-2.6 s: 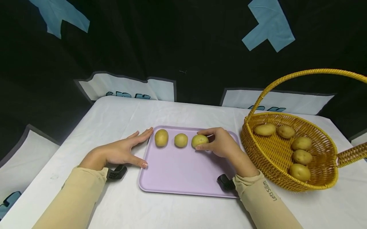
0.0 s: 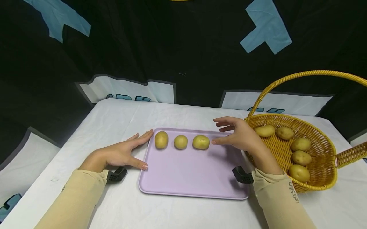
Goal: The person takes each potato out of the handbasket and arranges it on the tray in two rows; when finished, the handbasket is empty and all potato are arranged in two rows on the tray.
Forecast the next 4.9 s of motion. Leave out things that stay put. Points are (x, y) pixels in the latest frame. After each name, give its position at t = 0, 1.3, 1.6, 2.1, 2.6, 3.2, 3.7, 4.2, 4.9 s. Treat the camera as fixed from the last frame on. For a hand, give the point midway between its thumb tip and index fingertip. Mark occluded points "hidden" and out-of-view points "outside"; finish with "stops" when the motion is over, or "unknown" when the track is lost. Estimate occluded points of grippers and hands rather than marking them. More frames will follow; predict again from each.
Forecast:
right hand: (207, 132) (256, 124) (253, 129) (252, 133) (250, 135) (250, 134) (251, 131) (252, 127) (251, 128)

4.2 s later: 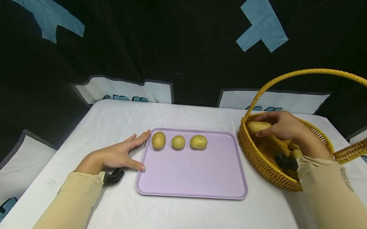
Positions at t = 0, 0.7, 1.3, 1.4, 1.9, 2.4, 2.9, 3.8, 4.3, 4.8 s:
elongated yellow potato: (259, 127) (259, 128) (238, 130) (234, 131) (219, 138) (219, 141) stops
right hand: (249, 126) (248, 127) (229, 131) (225, 132) (210, 139) (211, 141) (211, 141) (211, 141) stops

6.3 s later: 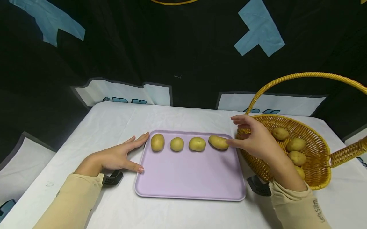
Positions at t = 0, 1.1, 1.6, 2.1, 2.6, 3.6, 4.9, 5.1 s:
round yellow potato: (280, 134) (280, 134) (280, 134) (278, 134) (278, 134) (274, 133) (270, 127) (267, 125)
right hand: (224, 130) (255, 127) (268, 125) (269, 129) (269, 130) (264, 132) (260, 125) (257, 122)

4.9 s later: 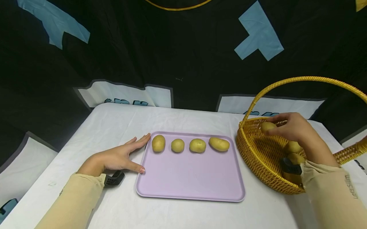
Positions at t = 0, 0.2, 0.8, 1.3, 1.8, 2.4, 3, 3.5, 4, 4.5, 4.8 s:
round yellow potato: (269, 128) (266, 126) (248, 131) (223, 139) (197, 154) (172, 168) (161, 172) (160, 168) stops
right hand: (259, 127) (256, 124) (239, 130) (216, 139) (190, 155) (166, 169) (155, 174) (153, 170) (154, 167) (155, 168) (157, 166)

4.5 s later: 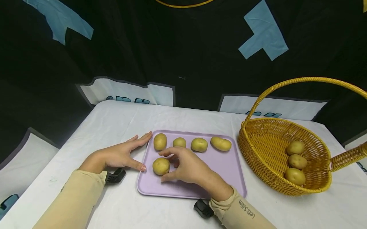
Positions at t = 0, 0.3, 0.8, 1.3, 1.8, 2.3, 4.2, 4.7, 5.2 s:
plump yellow potato: (295, 148) (295, 148) (295, 148) (295, 148) (295, 148) (295, 148) hidden (282, 141) (280, 140)
right hand: (157, 167) (158, 165) (166, 157) (187, 143) (229, 134) (263, 129) unknown

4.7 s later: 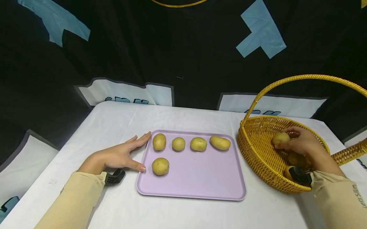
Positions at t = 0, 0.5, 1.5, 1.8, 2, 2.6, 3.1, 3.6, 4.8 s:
plump yellow potato: (280, 140) (279, 138) (268, 124) (254, 126) (237, 135) (205, 152) (189, 168) (181, 171) (181, 167)
right hand: (273, 138) (271, 136) (258, 122) (245, 125) (230, 134) (200, 152) (184, 168) (176, 170) (178, 166)

